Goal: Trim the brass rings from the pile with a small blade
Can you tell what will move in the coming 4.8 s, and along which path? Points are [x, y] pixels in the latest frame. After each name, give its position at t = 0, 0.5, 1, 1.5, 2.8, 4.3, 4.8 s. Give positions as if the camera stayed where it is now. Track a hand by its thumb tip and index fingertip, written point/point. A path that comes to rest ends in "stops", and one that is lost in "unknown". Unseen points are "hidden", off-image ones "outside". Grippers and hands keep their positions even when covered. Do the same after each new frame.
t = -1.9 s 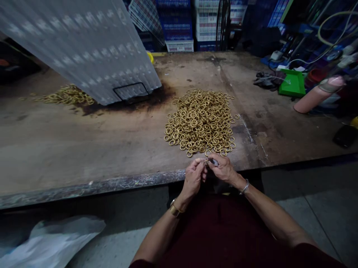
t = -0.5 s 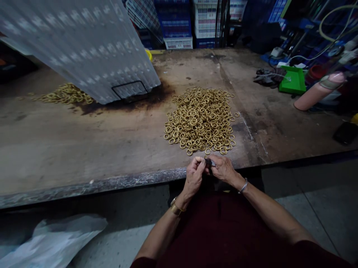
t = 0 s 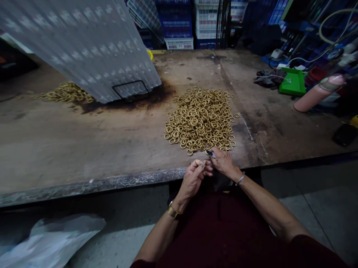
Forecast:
small trimming blade: [211, 153] [207, 152] [214, 156] [216, 153] [208, 164] [212, 149] [215, 150]
brass ring: [205, 163] [197, 170] hidden hidden hidden hidden hidden
left hand: [204, 166]/[203, 168] [198, 159]/[198, 165] [205, 158]/[203, 155] [207, 159]/[206, 160] [203, 163]/[201, 166] [198, 158]/[197, 159] [206, 160]/[206, 160]
right hand: [212, 156]/[210, 153] [207, 155]/[208, 149] [208, 157]/[211, 159] [208, 156]/[210, 157] [210, 166]/[205, 167] [207, 153]/[207, 153] [207, 156]/[208, 157]

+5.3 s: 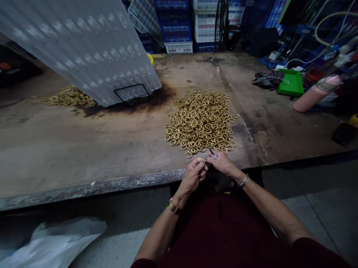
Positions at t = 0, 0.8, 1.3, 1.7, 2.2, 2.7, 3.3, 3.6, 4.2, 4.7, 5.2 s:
small trimming blade: [214, 155] [209, 163] [207, 150] [204, 150] [213, 148] [217, 148] [217, 150] [219, 151] [213, 153] [199, 143] [198, 143]
brass ring: [205, 162] [204, 160] [201, 167] [197, 168] hidden hidden hidden hidden hidden hidden hidden
brass ring: hidden hidden hidden hidden [204, 154] [208, 156] [209, 158] [210, 155] [210, 160] hidden hidden
left hand: [206, 162]/[204, 164] [204, 160]/[203, 164] [200, 163]/[199, 168] [197, 164]/[198, 163] [203, 156]/[202, 153] [209, 156]/[207, 157] [210, 157]/[208, 159] [210, 157]/[208, 159] [208, 160]/[205, 163] [193, 162]/[194, 161] [192, 159]/[191, 165]
right hand: [205, 158]/[209, 161] [210, 165]/[207, 167] [207, 153]/[206, 148] [203, 152]/[206, 148] [208, 152]/[209, 153] [209, 152]/[211, 154] [210, 154]/[212, 157] [213, 153]/[212, 156] [214, 157]/[211, 155] [200, 144]/[201, 143] [201, 145]/[201, 145]

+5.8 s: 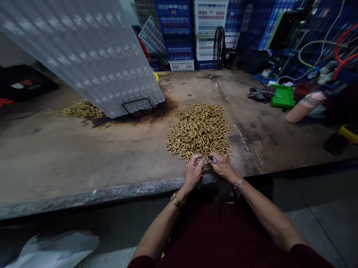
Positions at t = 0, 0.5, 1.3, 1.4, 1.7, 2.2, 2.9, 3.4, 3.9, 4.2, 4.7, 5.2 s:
small trimming blade: [213, 159] [220, 159] [216, 160] [218, 159] [218, 158] [217, 159] [212, 167] [216, 160] [213, 162] [213, 164] [210, 160] [212, 163]
brass ring: [208, 159] [214, 161] [208, 163] [209, 163] [209, 165] [208, 165] [207, 166] [204, 164] [203, 167] stops
left hand: [205, 160]/[203, 158] [206, 158]/[204, 160] [210, 163]/[208, 166] [210, 163]/[208, 166] [208, 165]/[207, 167] [208, 165]/[207, 168] [206, 165]/[205, 168] [203, 166]/[202, 168] [201, 166]/[198, 170] [203, 167]/[200, 167] [206, 169]/[203, 172] [202, 169]/[202, 170]
right hand: [211, 161]/[208, 159] [214, 159]/[212, 159] [210, 161]/[210, 164] [210, 160]/[210, 163] [210, 161]/[211, 163] [210, 162]/[210, 165] [212, 169]/[208, 171] [209, 163]/[209, 166] [205, 164]/[206, 166] [205, 165]/[205, 167] [205, 166]/[204, 168] [204, 167]/[202, 166]

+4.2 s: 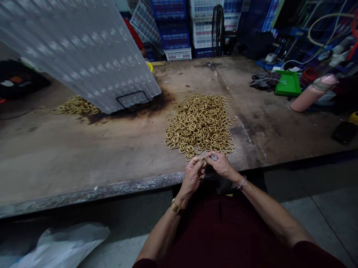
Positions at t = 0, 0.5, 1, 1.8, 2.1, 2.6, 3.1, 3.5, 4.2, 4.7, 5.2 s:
small trimming blade: [214, 157] [211, 153] [213, 156] [213, 164] [211, 164] [199, 154] [206, 155] [206, 153] [212, 156] stops
brass ring: [204, 162] [205, 164] [204, 162] [205, 164] [204, 165] [200, 173] hidden hidden hidden hidden hidden
handful of brass rings: [200, 174] [199, 177] [200, 176] [199, 178] [198, 179] [196, 181] [194, 174] [193, 173] hidden hidden hidden
left hand: [203, 161]/[200, 161] [206, 163]/[203, 166] [203, 163]/[203, 164] [206, 163]/[204, 165] [206, 165]/[204, 168] [199, 170]/[202, 169] [197, 161]/[197, 164] [196, 162]/[195, 162] [205, 158]/[203, 159] [205, 160]/[205, 163] [205, 163]/[204, 166]
right hand: [206, 159]/[206, 161] [206, 160]/[204, 162] [204, 160]/[203, 160] [212, 166]/[206, 165] [214, 165]/[208, 164] [202, 156]/[199, 153] [210, 157]/[206, 156] [207, 156]/[207, 152] [207, 159]/[209, 159] [205, 156]/[208, 159] [206, 159]/[207, 162]

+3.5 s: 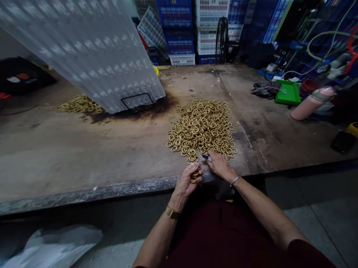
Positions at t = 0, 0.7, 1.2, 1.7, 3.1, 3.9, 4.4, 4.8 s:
small trimming blade: [207, 157] [213, 160] [216, 157] [215, 160] [238, 142] [220, 151] [214, 155] [213, 155]
brass ring: hidden hidden hidden hidden hidden [215, 151] [205, 161] [205, 162]
handful of brass rings: [195, 176] hidden hidden hidden [198, 180] [203, 171] hidden hidden
left hand: [199, 166]/[197, 166] [207, 162]/[205, 163] [207, 164]/[206, 167] [207, 167]/[206, 170] [202, 168]/[201, 171] [207, 158]/[206, 159] [204, 159]/[204, 162] [204, 161]/[204, 162]
right hand: [208, 160]/[208, 156] [208, 163]/[211, 164] [207, 160]/[209, 163] [207, 163]/[208, 166] [235, 144]/[235, 142] [214, 150]/[214, 152] [205, 156]/[208, 159] [205, 157]/[207, 159]

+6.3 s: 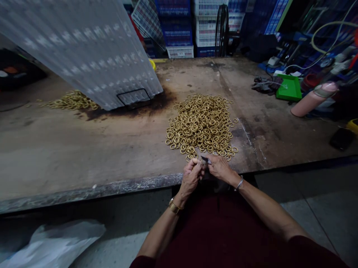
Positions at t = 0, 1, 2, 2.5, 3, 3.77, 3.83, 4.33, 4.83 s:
small trimming blade: [206, 160] [232, 146] [224, 155] [214, 157] [215, 159] [210, 166] [211, 167] [243, 147] [232, 148]
brass ring: hidden hidden [221, 153] [205, 161] [206, 162] [205, 165] [205, 165] hidden hidden
handful of brass rings: hidden [197, 175] [196, 169] [195, 166] [196, 167] [197, 169] [197, 170] hidden hidden
left hand: [202, 163]/[200, 166] [199, 162]/[199, 167] [208, 161]/[207, 160] [206, 161]/[205, 163] [207, 164]/[206, 166] [205, 165]/[204, 169] [206, 166]/[204, 169] [216, 191]/[213, 194] [215, 184]/[212, 183]
right hand: [211, 163]/[205, 163] [232, 148]/[229, 146] [223, 155]/[220, 152] [208, 158]/[208, 160] [207, 160]/[209, 163] [211, 168]/[207, 169] [211, 168]/[207, 168] [240, 148]/[238, 148] [232, 151]/[231, 149]

